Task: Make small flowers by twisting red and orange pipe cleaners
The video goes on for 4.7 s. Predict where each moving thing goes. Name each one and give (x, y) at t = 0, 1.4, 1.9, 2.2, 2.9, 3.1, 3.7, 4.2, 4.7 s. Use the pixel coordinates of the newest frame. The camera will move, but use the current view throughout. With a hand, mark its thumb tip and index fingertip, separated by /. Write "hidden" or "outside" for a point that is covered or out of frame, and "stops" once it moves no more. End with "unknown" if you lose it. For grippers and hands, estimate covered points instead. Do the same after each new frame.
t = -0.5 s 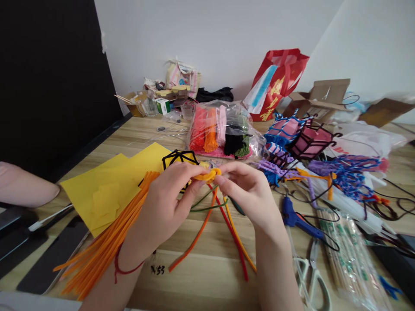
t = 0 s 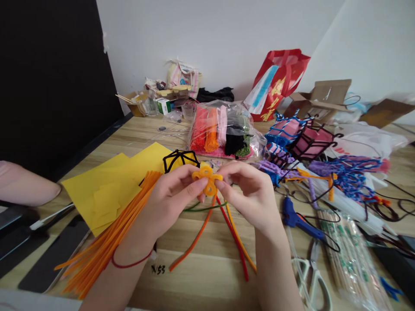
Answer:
orange pipe cleaner flower: (207, 179) (196, 184) (202, 185) (203, 185) (205, 177) (201, 178) (204, 193) stops
left hand: (210, 180)/(209, 183) (202, 182)/(197, 188) (203, 183)/(205, 190) (206, 185)/(208, 190) (211, 182)/(208, 178) (207, 178)/(204, 181) (210, 196)/(207, 199) (208, 195)/(205, 194) (211, 194)/(210, 196)
right hand: (212, 185)/(216, 181) (207, 189)/(201, 190) (202, 186)/(211, 188) (203, 192)/(212, 186) (212, 179)/(219, 183) (206, 186)/(216, 187) (208, 193)/(211, 191) (212, 187)/(212, 190) (207, 190)/(213, 191)

